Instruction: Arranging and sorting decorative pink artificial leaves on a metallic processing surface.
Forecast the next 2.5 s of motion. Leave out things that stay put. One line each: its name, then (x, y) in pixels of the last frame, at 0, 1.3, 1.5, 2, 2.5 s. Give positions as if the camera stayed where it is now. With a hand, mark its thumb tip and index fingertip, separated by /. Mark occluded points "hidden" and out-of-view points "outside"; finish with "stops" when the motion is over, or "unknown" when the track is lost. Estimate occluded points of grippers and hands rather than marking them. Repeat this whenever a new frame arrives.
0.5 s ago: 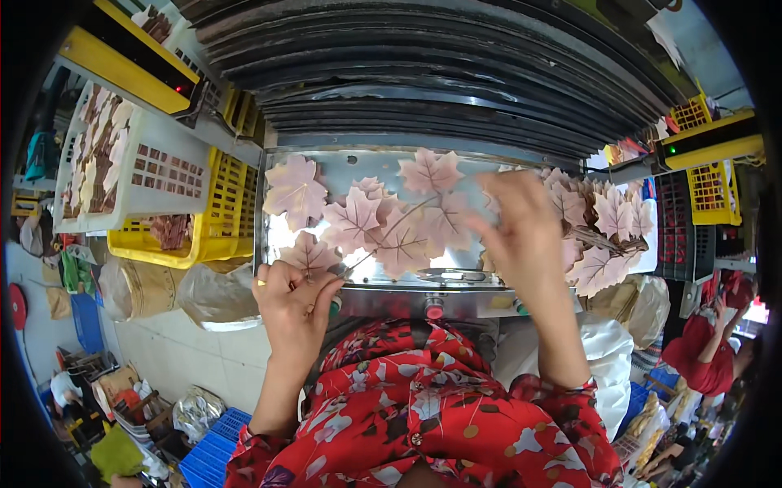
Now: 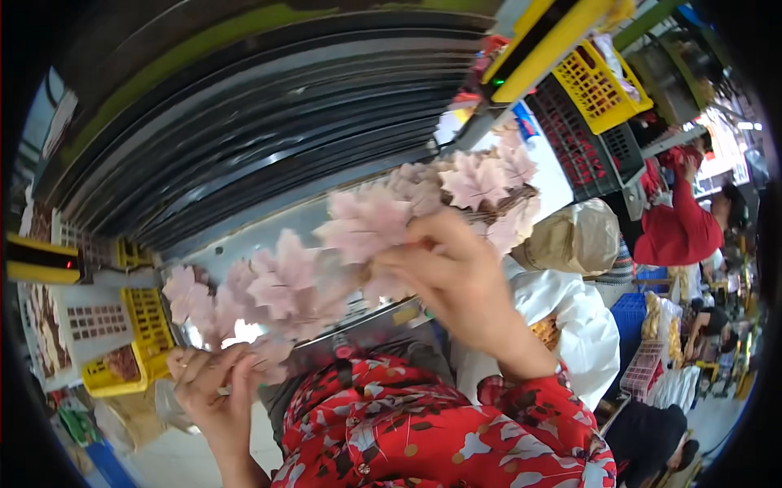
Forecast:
pink leaf sprig on brown stem: (312, 274) (447, 223) (459, 223) stops
left hand: (250, 357)/(241, 347) (407, 268)/(400, 233) (323, 297)/(310, 277) (255, 292)/(246, 285) (231, 268)/(225, 263)
right hand: (407, 272)/(392, 257) (522, 234)/(519, 212) (484, 294)/(489, 282) (306, 283)/(302, 269) (259, 265)/(260, 235)

